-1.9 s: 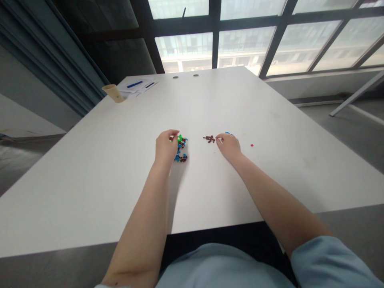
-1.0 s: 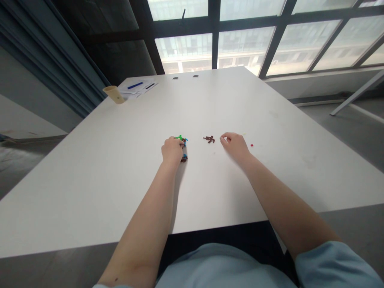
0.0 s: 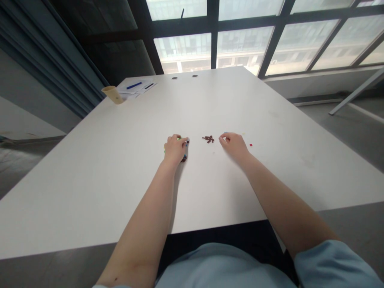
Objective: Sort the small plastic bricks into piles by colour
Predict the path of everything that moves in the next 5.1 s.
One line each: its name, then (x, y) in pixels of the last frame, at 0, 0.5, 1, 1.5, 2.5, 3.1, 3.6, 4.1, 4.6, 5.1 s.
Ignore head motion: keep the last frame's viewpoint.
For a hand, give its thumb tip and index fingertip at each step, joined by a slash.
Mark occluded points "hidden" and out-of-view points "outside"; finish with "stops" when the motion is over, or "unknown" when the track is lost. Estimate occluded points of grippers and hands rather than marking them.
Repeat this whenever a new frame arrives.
small brown brick: hidden (191, 144) (197, 145) (206, 145) (207, 143) (212, 139) (212, 139) (212, 139) hidden hidden
small blue brick: hidden hidden hidden hidden hidden hidden (185, 143) (185, 143) (186, 141) (196, 140)
left hand: (185, 143)/(188, 140) (190, 145)/(192, 143) (196, 144)/(198, 143) (206, 146)/(207, 143) (207, 145)/(207, 142) (196, 141)/(194, 138) (183, 138)/(182, 136) (177, 139)/(180, 136) (186, 144)/(188, 145) (196, 139)/(195, 138)
right hand: (221, 138)/(219, 141) (221, 138)/(219, 141) (221, 138)/(219, 141) (220, 139)/(218, 141) (210, 144)/(207, 142) (214, 140)/(212, 139) (217, 139)/(215, 138) (217, 139)/(213, 139) (220, 139)/(217, 140) (220, 139)/(218, 140)

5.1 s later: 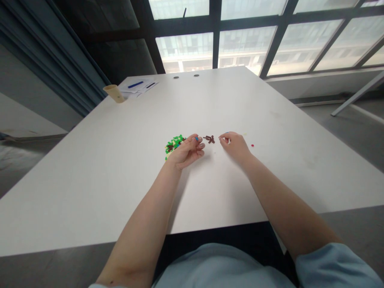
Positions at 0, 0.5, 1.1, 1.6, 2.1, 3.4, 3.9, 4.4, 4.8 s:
small blue brick: (197, 139) (202, 143) (208, 146) (237, 136) (233, 136) stops
left hand: (197, 138)/(196, 137) (201, 143)/(200, 141) (210, 147)/(210, 145) (206, 143)/(204, 142) (197, 140)/(196, 138) (183, 144)/(183, 144) (183, 143)/(184, 145) (199, 138)/(200, 138) (205, 142)/(205, 146)
right hand: (221, 139)/(218, 140) (221, 138)/(218, 139) (210, 147)/(206, 147) (239, 135)/(238, 135) (238, 134)/(236, 135) (222, 147)/(222, 151) stops

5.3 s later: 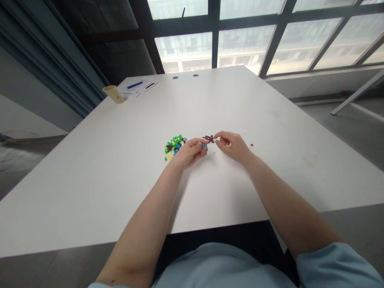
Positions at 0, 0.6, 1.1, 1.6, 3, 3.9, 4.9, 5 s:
small blue brick: (204, 146) (207, 146) (234, 136) (234, 137) (234, 137) hidden hidden hidden
small blue brick: hidden hidden hidden hidden hidden (192, 143) (211, 143) (212, 144)
left hand: (203, 144)/(206, 144) (208, 143)/(206, 145) (193, 132)/(196, 138) (173, 135)/(174, 137) (177, 153)/(179, 152) (190, 144)/(193, 144) (210, 145)/(212, 144) (210, 145)/(213, 145)
right hand: (218, 142)/(214, 141) (210, 147)/(207, 147) (236, 135)/(234, 137) (238, 138)/(237, 139) (237, 136)/(236, 137) (230, 136)/(229, 137) (221, 140)/(220, 143) (220, 140)/(219, 142)

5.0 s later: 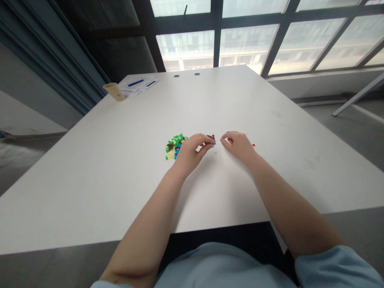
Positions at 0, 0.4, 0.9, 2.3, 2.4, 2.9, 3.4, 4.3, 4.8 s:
left hand: (212, 145)/(215, 144) (212, 143)/(213, 142) (211, 142)/(210, 143) (184, 155)/(187, 155) (184, 155)/(186, 155) (186, 153)/(188, 153) (186, 152)/(188, 151) (207, 139)/(206, 137) (208, 142)/(208, 140)
right hand: (222, 139)/(221, 142) (217, 144)/(214, 143) (215, 143)/(212, 144) (223, 145)/(221, 147) (222, 146)/(220, 149) stops

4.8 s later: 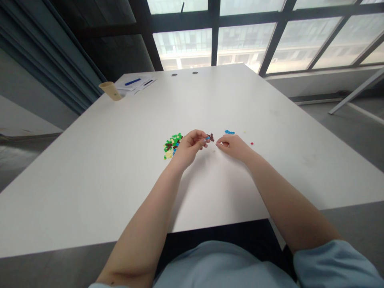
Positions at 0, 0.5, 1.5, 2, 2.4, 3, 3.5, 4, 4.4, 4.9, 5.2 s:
small blue brick: (208, 138) (210, 141) (232, 135) hidden hidden hidden hidden hidden hidden hidden hidden
small brown brick: hidden hidden hidden hidden hidden (207, 137) (207, 141) (208, 143) (209, 138) (211, 142) (221, 140)
left hand: (206, 140)/(206, 138) (209, 142)/(208, 140) (206, 143)/(207, 143) (183, 153)/(185, 153) (185, 155)/(186, 156) (206, 137)/(207, 137) (205, 140)/(204, 141) (205, 146)/(205, 143) (208, 136)/(209, 139) (213, 141)/(213, 145) (199, 133)/(200, 134)
right hand: (218, 144)/(217, 148) (215, 143)/(212, 140) (233, 135)/(233, 134) (228, 129)/(237, 139) (220, 138)/(231, 144) (219, 140)/(230, 146) (219, 141)/(230, 146) (219, 141)/(229, 146) (220, 136)/(222, 140) (213, 143)/(209, 144) (222, 140)/(220, 139)

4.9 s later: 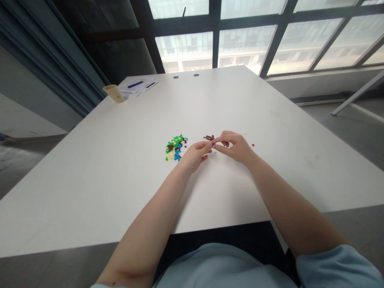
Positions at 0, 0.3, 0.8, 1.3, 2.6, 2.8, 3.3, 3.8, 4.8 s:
small brown brick: (212, 144) (222, 142) (215, 141) (216, 141) hidden hidden hidden hidden hidden
small brown brick: (190, 157) (190, 157) (190, 157) (190, 157) (208, 140) (209, 140) (208, 140) (208, 144) (217, 141)
left hand: (214, 143)/(214, 147) (201, 135)/(202, 136) (194, 136)/(195, 138) (189, 158)/(190, 157) (211, 141)/(208, 138) (210, 141)/(208, 139) (208, 140)/(207, 139) (210, 145)/(208, 145) (196, 139)/(195, 141)
right hand: (214, 145)/(211, 145) (223, 141)/(221, 140) (220, 139)/(217, 138) (220, 143)/(214, 142) (225, 141)/(220, 141) (225, 141)/(220, 141) (223, 139)/(218, 137) (211, 146)/(209, 145) (220, 141)/(218, 142)

